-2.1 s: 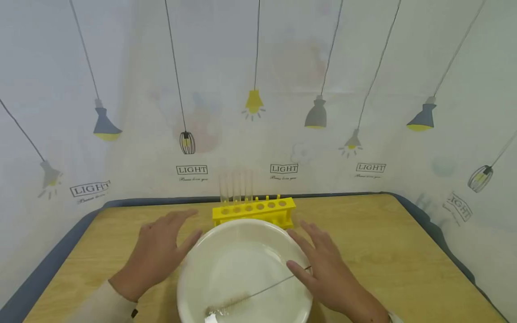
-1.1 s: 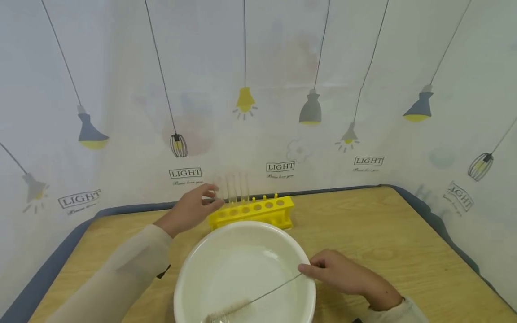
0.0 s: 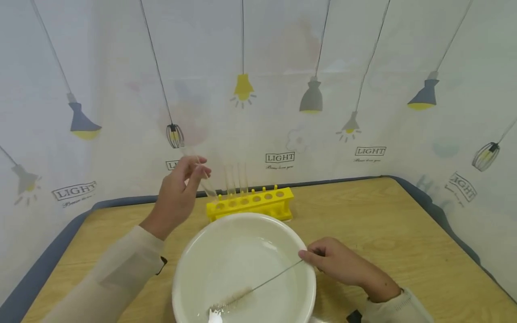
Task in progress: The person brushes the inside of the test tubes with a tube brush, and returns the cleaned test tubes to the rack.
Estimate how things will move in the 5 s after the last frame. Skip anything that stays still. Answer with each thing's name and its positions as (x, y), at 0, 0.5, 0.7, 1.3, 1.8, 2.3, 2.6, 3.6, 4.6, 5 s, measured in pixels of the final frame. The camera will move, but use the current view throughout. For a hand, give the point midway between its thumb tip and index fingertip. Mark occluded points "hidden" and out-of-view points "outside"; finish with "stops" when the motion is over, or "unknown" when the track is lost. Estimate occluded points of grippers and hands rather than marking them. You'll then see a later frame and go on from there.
wire tube brush with tan bristles: (261, 285) (261, 285) (261, 284) (266, 275) (263, 274) (265, 269) (273, 261) (279, 241) (282, 231) (281, 232)
clear glass test tube: (199, 176) (184, 214) (191, 229) (193, 247) (192, 251) (195, 250) stops
left hand: (209, 171) (203, 214) (203, 226) (204, 244) (201, 249) stops
right hand: (299, 254) (298, 253) (298, 252) (310, 244) (306, 244) (310, 239) (320, 232) (333, 220) (339, 217) (339, 217)

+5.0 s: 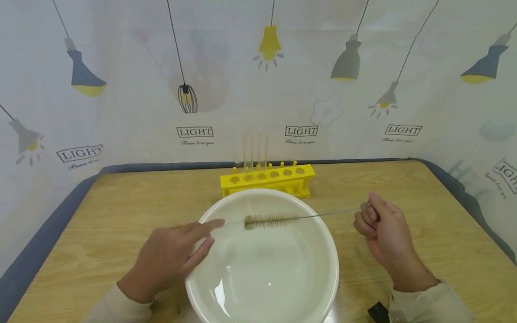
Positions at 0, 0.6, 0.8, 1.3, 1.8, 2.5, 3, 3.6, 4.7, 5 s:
wire tube brush with tan bristles: (305, 217) (306, 216) (305, 217) (302, 220) (298, 220) (293, 223) (290, 223) (289, 224) (284, 225) (284, 224)
right hand: (371, 204) (371, 206) (371, 205) (365, 208) (360, 208) (352, 211) (350, 213) (348, 213) (344, 217) (344, 217)

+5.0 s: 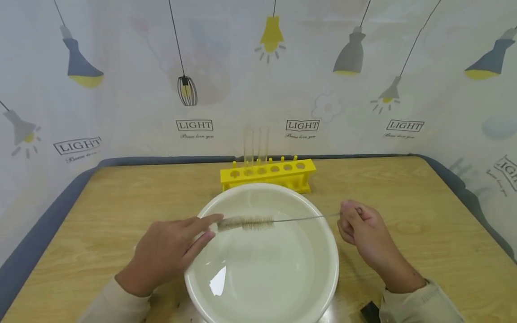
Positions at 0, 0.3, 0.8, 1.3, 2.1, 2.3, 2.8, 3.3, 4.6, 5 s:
wire tube brush with tan bristles: (284, 220) (284, 221) (283, 221) (282, 222) (273, 226) (271, 224) (261, 224) (253, 226) (231, 232) (222, 233)
right hand: (345, 213) (345, 212) (344, 214) (343, 214) (333, 220) (330, 218) (319, 217) (309, 221) (284, 233) (275, 234)

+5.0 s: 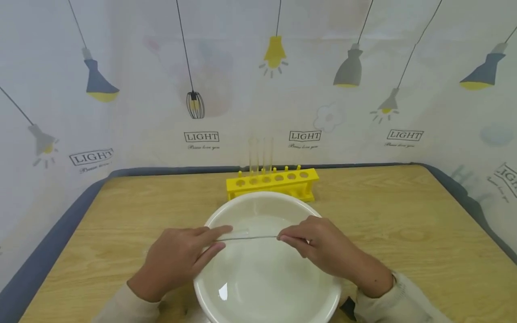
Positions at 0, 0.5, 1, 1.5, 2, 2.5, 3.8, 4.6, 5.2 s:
wire tube brush with tan bristles: (229, 239) (226, 239) (228, 239) (233, 241) (236, 240) (242, 238) (257, 234) (264, 231) (266, 230)
right hand: (280, 240) (276, 240) (285, 243) (294, 245) (298, 241) (302, 237) (314, 227) (321, 223) (325, 219)

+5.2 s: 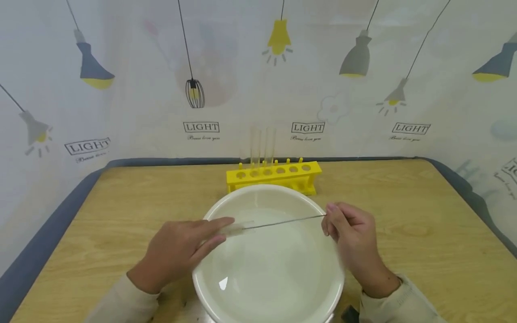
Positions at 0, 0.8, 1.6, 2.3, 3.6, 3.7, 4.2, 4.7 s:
wire tube brush with tan bristles: (267, 225) (273, 222) (275, 221) (281, 219) (283, 218) (283, 217) (281, 219) (277, 221)
right hand: (328, 215) (333, 211) (339, 206) (343, 203) (345, 201) (345, 202) (341, 201) (339, 202)

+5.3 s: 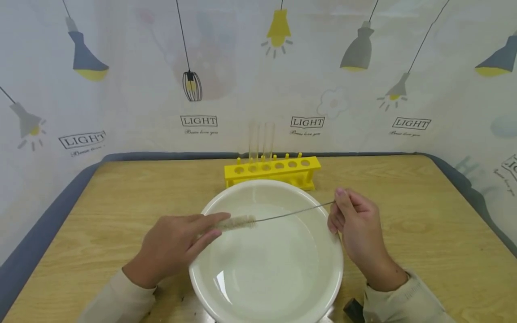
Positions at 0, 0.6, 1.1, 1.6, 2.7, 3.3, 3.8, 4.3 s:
wire tube brush with tan bristles: (273, 218) (272, 218) (272, 218) (271, 218) (269, 217) (268, 217) (266, 218) (258, 221)
right hand: (336, 201) (334, 202) (333, 202) (333, 203) (331, 204) (331, 205) (326, 207) (312, 212)

